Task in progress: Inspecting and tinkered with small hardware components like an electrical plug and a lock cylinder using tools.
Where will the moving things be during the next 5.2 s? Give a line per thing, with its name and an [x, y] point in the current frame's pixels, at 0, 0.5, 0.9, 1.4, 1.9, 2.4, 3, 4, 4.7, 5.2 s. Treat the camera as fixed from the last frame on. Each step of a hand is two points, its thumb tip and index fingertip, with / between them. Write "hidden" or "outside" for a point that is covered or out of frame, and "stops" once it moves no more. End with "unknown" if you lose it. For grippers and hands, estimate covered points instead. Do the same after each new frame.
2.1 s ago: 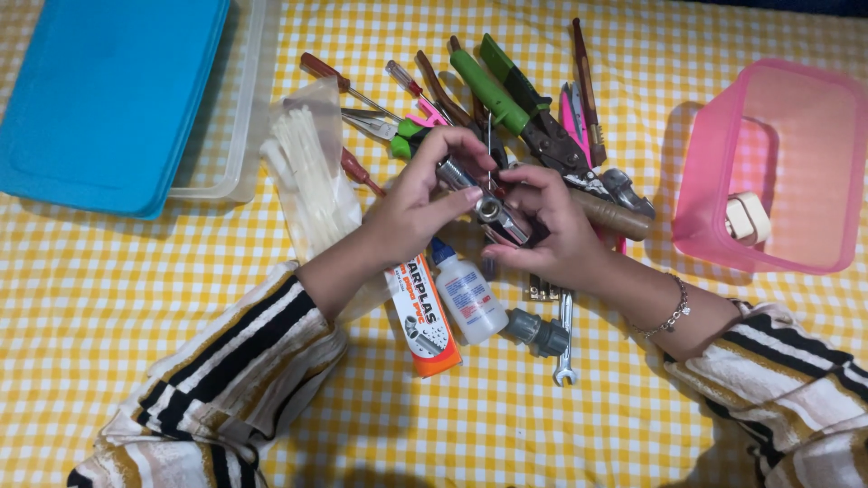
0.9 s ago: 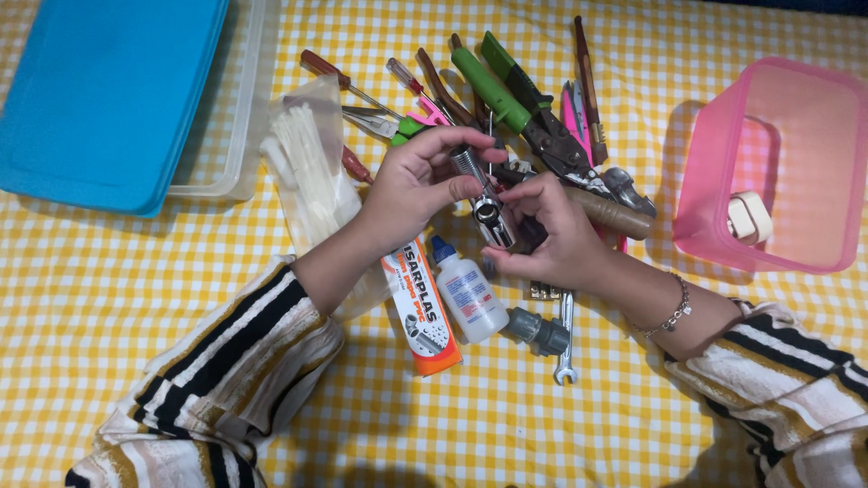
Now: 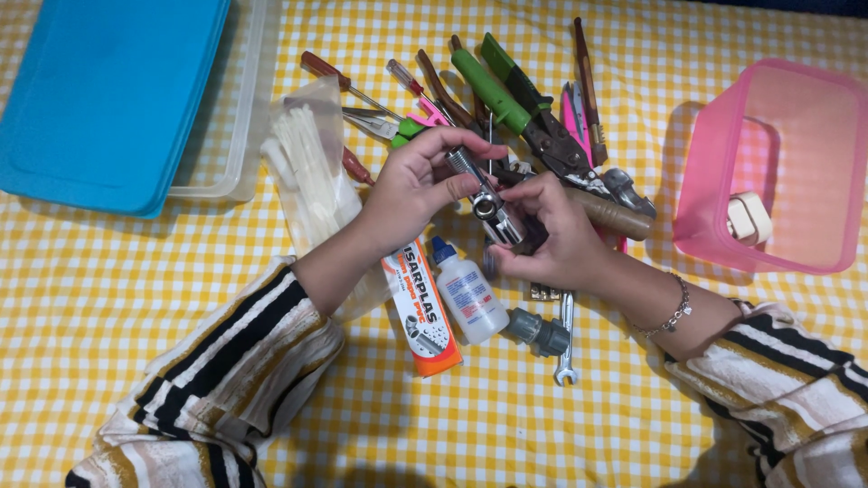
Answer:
chrome T-shaped valve: [484, 199] [482, 200] [484, 201] [484, 201] [486, 199] [498, 185] [497, 187] [492, 204] [515, 237] [507, 240]
left hand: [478, 181]/[487, 144] [473, 172]/[485, 149] [476, 174]/[486, 148] [474, 174]/[484, 152] [475, 172]/[484, 147] [482, 187]/[488, 134] [486, 195]/[481, 156] [490, 219]/[482, 173] [491, 249]/[525, 232] [490, 246]/[515, 227]
right hand: [493, 254]/[509, 197] [490, 260]/[505, 201] [493, 254]/[509, 196] [492, 257]/[508, 198] [492, 255]/[509, 195] [533, 213]/[519, 184] [502, 229]/[522, 184] [486, 259]/[494, 196] [488, 255]/[497, 191] [512, 229]/[482, 177]

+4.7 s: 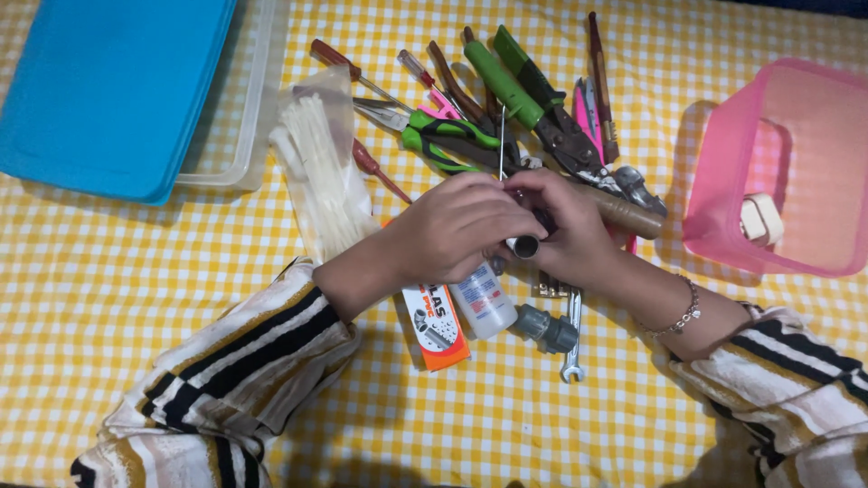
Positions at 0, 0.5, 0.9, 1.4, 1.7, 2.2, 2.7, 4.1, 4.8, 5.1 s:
chrome T-shaped valve: [523, 235] [516, 238] [522, 244] [518, 221] [505, 202] [496, 191] [506, 175] [513, 171] [509, 172] [505, 175]
left hand: [500, 247]/[537, 231] [498, 243]/[526, 225] [519, 266]/[524, 235] [509, 238]/[511, 203] [507, 217]/[499, 184] [494, 190]/[487, 153] [488, 169]/[493, 124] [490, 165]/[499, 119] [488, 163]/[468, 151] [487, 165]/[492, 156]
right hand: [495, 252]/[506, 186] [519, 226]/[492, 172] [495, 249]/[501, 202] [496, 243]/[500, 201] [503, 230]/[512, 169] [518, 221]/[519, 168] [512, 231]/[526, 180] [574, 212]/[512, 199] [528, 214]/[536, 162] [543, 193]/[534, 174]

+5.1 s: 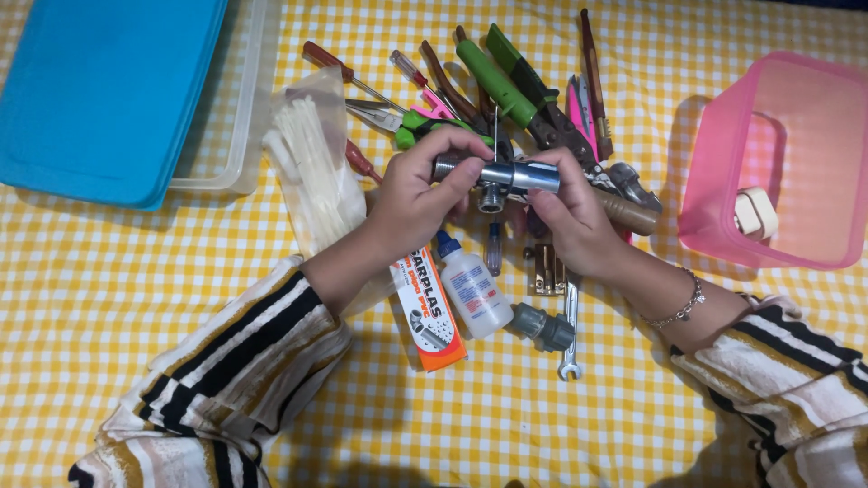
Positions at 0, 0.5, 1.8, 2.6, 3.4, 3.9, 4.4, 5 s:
chrome T-shaped valve: [496, 175] [503, 187] [498, 179] [495, 167] [493, 176] [495, 174] [488, 179] [523, 239]
left hand: [478, 165]/[483, 156] [483, 200]/[493, 164] [485, 196]/[480, 148] [482, 165]/[476, 148] [478, 169]/[472, 153] [484, 177]/[490, 124] [480, 172]/[488, 129] [519, 273]/[544, 228]
right hand: [534, 191]/[525, 174] [573, 195]/[519, 194] [527, 210]/[518, 166] [523, 202]/[521, 161] [508, 226]/[516, 171] [513, 216]/[518, 171] [507, 223]/[500, 168] [500, 259]/[499, 205]

